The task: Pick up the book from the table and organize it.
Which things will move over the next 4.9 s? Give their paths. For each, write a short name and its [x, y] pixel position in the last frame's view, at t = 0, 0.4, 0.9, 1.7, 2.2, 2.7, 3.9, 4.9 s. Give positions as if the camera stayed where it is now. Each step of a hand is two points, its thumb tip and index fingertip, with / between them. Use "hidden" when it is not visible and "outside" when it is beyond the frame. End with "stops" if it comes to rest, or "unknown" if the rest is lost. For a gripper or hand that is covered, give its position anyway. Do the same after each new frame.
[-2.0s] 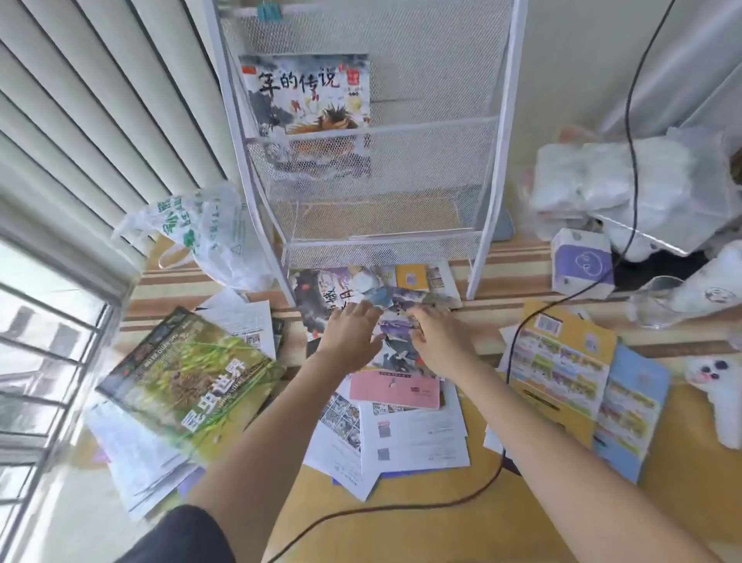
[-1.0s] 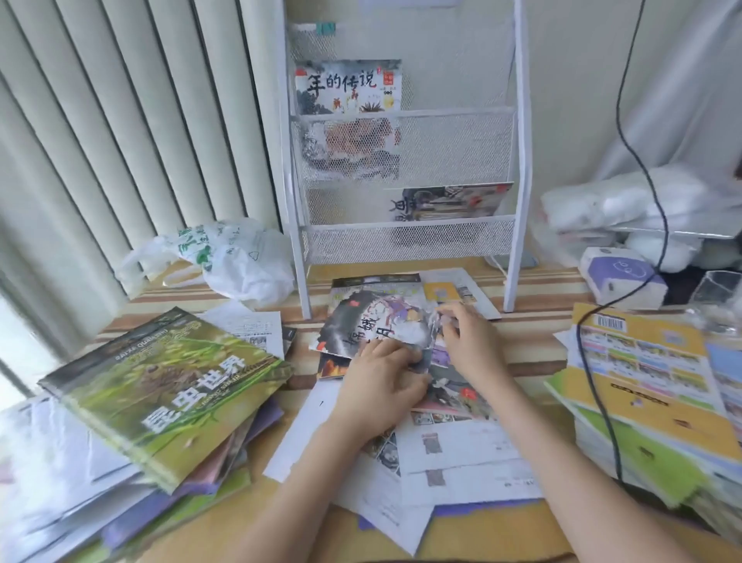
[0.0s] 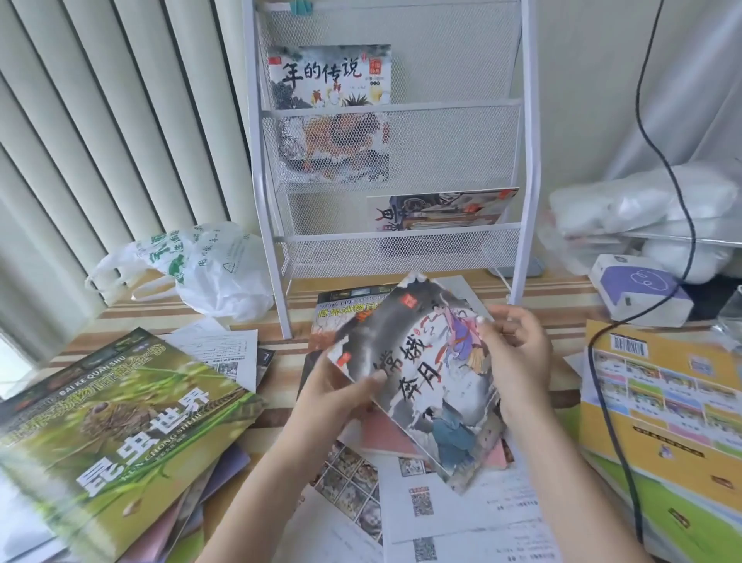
Chang'e picture book with gray cover: [423, 377] [416, 357] [402, 355] [365, 349] [436, 342] [399, 354] [325, 430] [344, 426]
Fang Zhongyong picture book with pale blue cover: hidden [329, 338] [325, 367] [331, 357] [335, 350] [309, 334] hidden hidden
pink booklet: [388, 435] [388, 435] [388, 435] [388, 435] [388, 435] [388, 435] [437, 444] [462, 390]
left hand: [391, 381]/[365, 350] [353, 356]/[358, 362] [324, 340]/[341, 343] [323, 329]/[326, 317] [303, 325]/[334, 333] [344, 345]/[343, 341] [299, 421]/[265, 411] [317, 422]/[277, 382]
right hand: [481, 317]/[489, 310] [479, 324]/[474, 318] [472, 324]/[471, 337] [431, 336]/[448, 360] [481, 319]/[488, 322] [441, 326]/[446, 321] [415, 477]/[422, 379] [485, 388]/[498, 370]

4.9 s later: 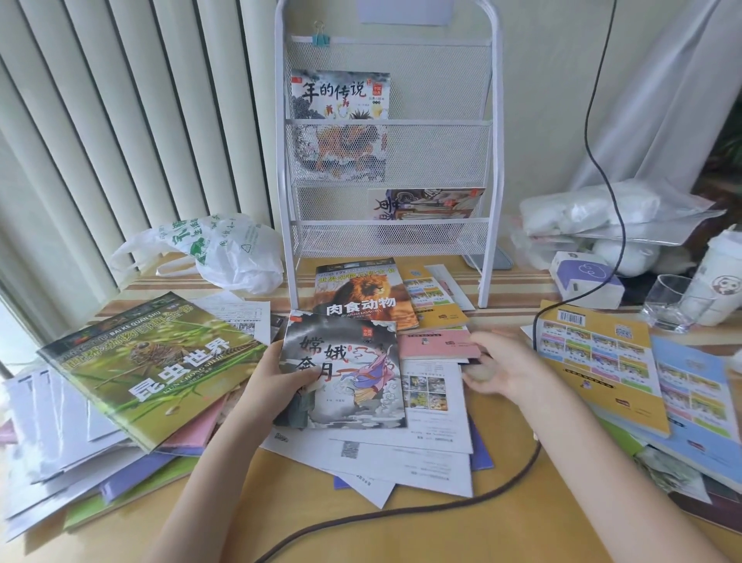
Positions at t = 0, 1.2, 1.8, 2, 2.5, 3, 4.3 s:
Chang'e picture book with gray cover: [344, 369] [343, 366] [369, 377] [367, 370] [357, 352] [394, 348] [338, 306]
Monkey King picture book with white back: [406, 447] [443, 386] [452, 414] [451, 401] [499, 349] [512, 336] [353, 372]
Chinese zodiac picture book with white back: [429, 389] [479, 326] [490, 335] [502, 329] [589, 262] [567, 210] [486, 346]
pink booklet: [438, 345] [450, 312] [460, 327] [459, 323] hidden hidden hidden
left hand: [324, 362]/[290, 335] [322, 363]/[296, 338] [347, 374]/[317, 339] [343, 371]/[315, 339] [335, 348]/[305, 322] [365, 345]/[354, 330] [299, 309]/[324, 325]
right hand: [456, 343]/[467, 332] [506, 328]/[500, 310] [496, 314]/[470, 335] [482, 347]/[474, 349] [567, 302]/[585, 286] [557, 261]/[567, 249] [415, 359]/[377, 365]

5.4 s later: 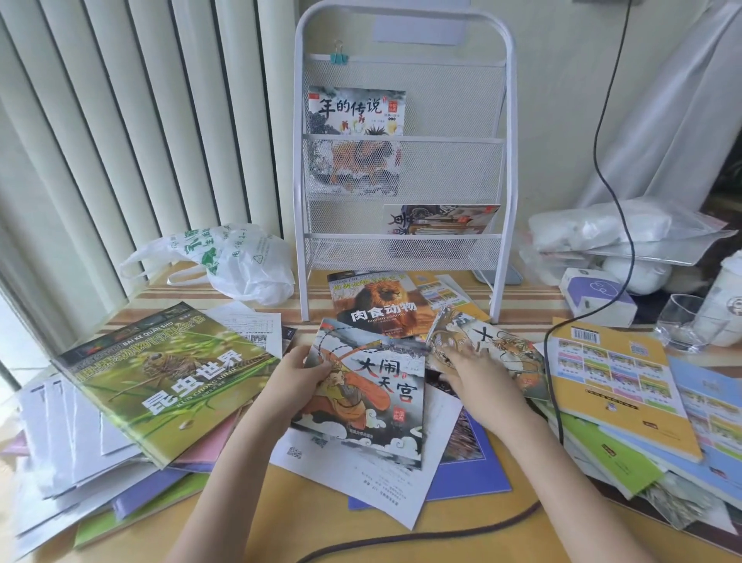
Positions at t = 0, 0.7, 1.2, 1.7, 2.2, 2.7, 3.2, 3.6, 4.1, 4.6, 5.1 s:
Monkey King picture book with white back: [365, 392] [322, 345] [329, 377] hidden hidden hidden hidden hidden hidden hidden hidden
Chinese zodiac picture book with white back: [493, 354] [383, 379] [396, 370] [377, 361] [391, 394] [407, 372] [350, 341] [325, 363] [322, 357] [366, 421] [391, 415]
Sima Guang picture book with white back: [383, 470] [383, 470] [383, 470] [383, 470] [383, 470] [383, 470] [383, 470] [381, 487] [414, 419] [365, 388] [361, 371]
left hand: [331, 358]/[327, 352] [320, 348]/[329, 373] [332, 417]/[342, 384] [343, 353]/[335, 313] [382, 359]/[362, 339] [398, 359]/[373, 359] [331, 320]/[305, 332] [308, 336]/[278, 340] [299, 334]/[272, 340] [300, 316]/[324, 332] [321, 324]/[321, 326]
right hand: [452, 370]/[443, 338] [399, 391]/[404, 404] [433, 392]/[417, 385] [428, 370]/[420, 321] [410, 339]/[422, 304] [425, 370]/[431, 346] [459, 376]/[469, 368] [386, 426]/[404, 366] [418, 364]/[420, 354] [404, 384]/[377, 388] [425, 352]/[432, 318]

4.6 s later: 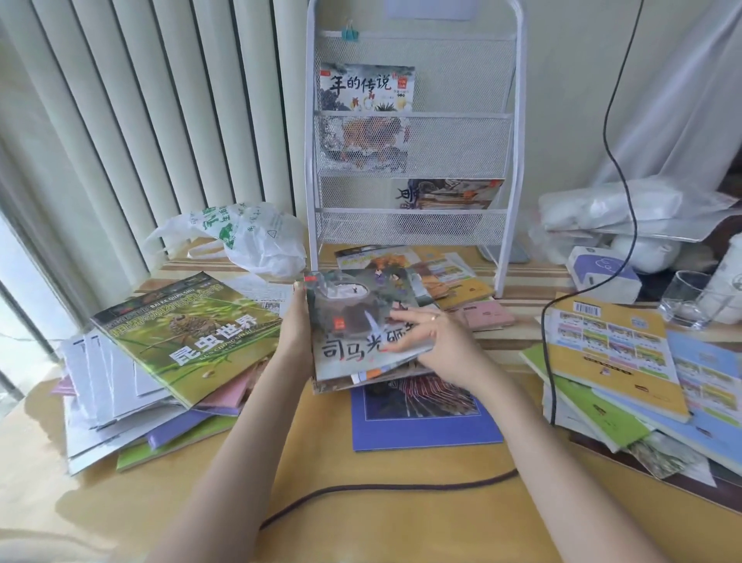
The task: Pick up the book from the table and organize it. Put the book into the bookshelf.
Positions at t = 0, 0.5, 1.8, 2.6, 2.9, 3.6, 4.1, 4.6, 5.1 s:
Chinese zodiac picture book with white back: [371, 377] [395, 374] hidden hidden hidden hidden hidden hidden hidden
Sima Guang picture book with white back: [365, 325] [365, 315] [405, 335] [407, 368] [391, 360] [394, 329] [389, 366] stops
green insect book: [189, 334] [189, 334] [189, 334] [189, 334] [189, 334] [189, 334] [188, 333] [249, 328] [291, 323]
left hand: [311, 283]/[333, 299] [330, 290]/[330, 292] [365, 303]/[375, 322] [394, 328]/[384, 311] [378, 324]/[363, 303] [366, 294]/[356, 297] [274, 336]/[246, 311] [290, 357]/[303, 338] [328, 374]/[297, 303]
right hand: [407, 347]/[381, 347] [428, 319]/[435, 287] [427, 314]/[431, 306] [423, 342]/[445, 327] [413, 333]/[432, 314] [418, 311]/[423, 293] [406, 344]/[428, 314] [297, 314]/[309, 323] [335, 322]/[345, 322]

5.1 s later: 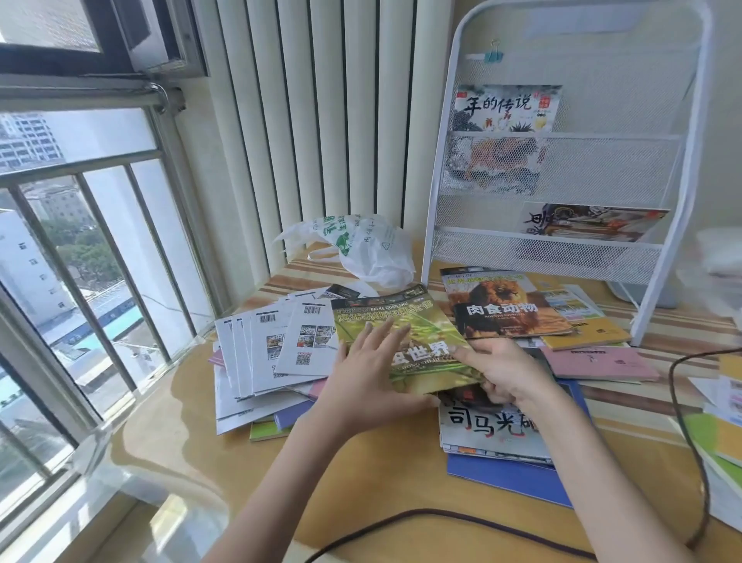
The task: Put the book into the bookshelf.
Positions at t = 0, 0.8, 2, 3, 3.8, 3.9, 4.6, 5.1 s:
green insect book: [406, 337] [512, 312] stops
bunch of picture books with Three Monks cover: [304, 337] [369, 329] [307, 337] [283, 303] [296, 288] [301, 286] [484, 368] [503, 401]
left hand: [440, 395]/[413, 318] [411, 357]/[399, 329] [242, 330]/[234, 331] [273, 321]/[293, 312] [237, 230]/[253, 243] [243, 235]/[257, 251] [444, 309]/[418, 304] [466, 327]/[435, 328]
right hand: [448, 343]/[456, 344] [554, 339]/[569, 335] [355, 337]/[369, 315] [345, 309]/[321, 293] [342, 215]/[330, 245] [347, 232]/[332, 233] [499, 330]/[525, 312] [533, 375]/[562, 358]

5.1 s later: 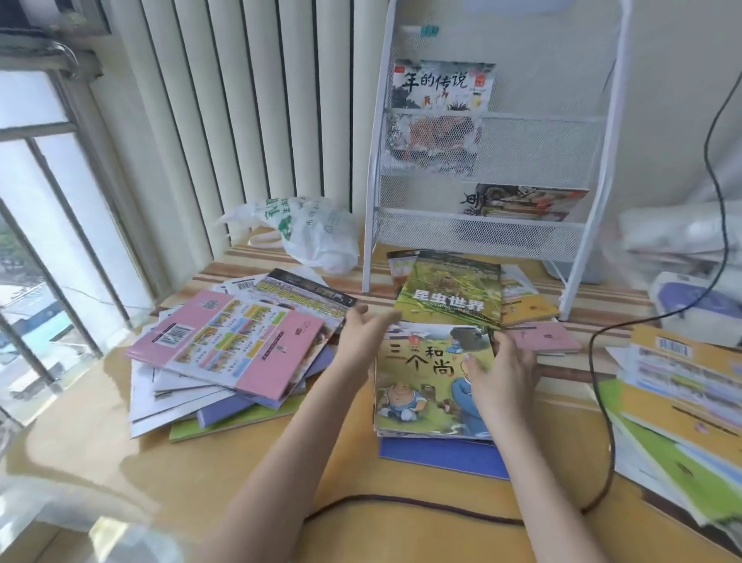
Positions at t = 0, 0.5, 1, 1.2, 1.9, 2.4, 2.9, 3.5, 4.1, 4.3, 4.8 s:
bunch of picture books with Three Monks cover: [435, 381] [444, 365] [447, 352] [442, 346] [433, 411] [439, 413] stops
pink book with thumbnail grid and barcode: [230, 344] [230, 344] [230, 344] [230, 344] [230, 344] [213, 339] [194, 336] [275, 303] [382, 312] [383, 306] [396, 305]
dark purple animal book: [304, 298] [304, 298] [304, 298] [304, 298] [304, 298] [304, 298] [301, 307] [354, 335] [456, 302] [445, 295] [432, 299]
left hand: [403, 310]/[375, 312] [415, 301]/[400, 302] [389, 260]/[400, 275] [377, 266]/[392, 276] [407, 331]/[376, 357] [314, 335]/[260, 308] [299, 340]/[264, 343] [299, 351]/[316, 327] [383, 346]/[404, 322] [393, 335]/[404, 319] [299, 270]/[280, 274]
right hand: [468, 353]/[496, 335] [473, 336]/[496, 321] [518, 256]/[475, 284] [519, 268]/[485, 298] [453, 342]/[471, 345] [348, 322]/[359, 313] [317, 307]/[332, 320] [395, 284]/[383, 292] [484, 300]/[506, 292] [471, 308]/[474, 259] [411, 305]/[402, 299]

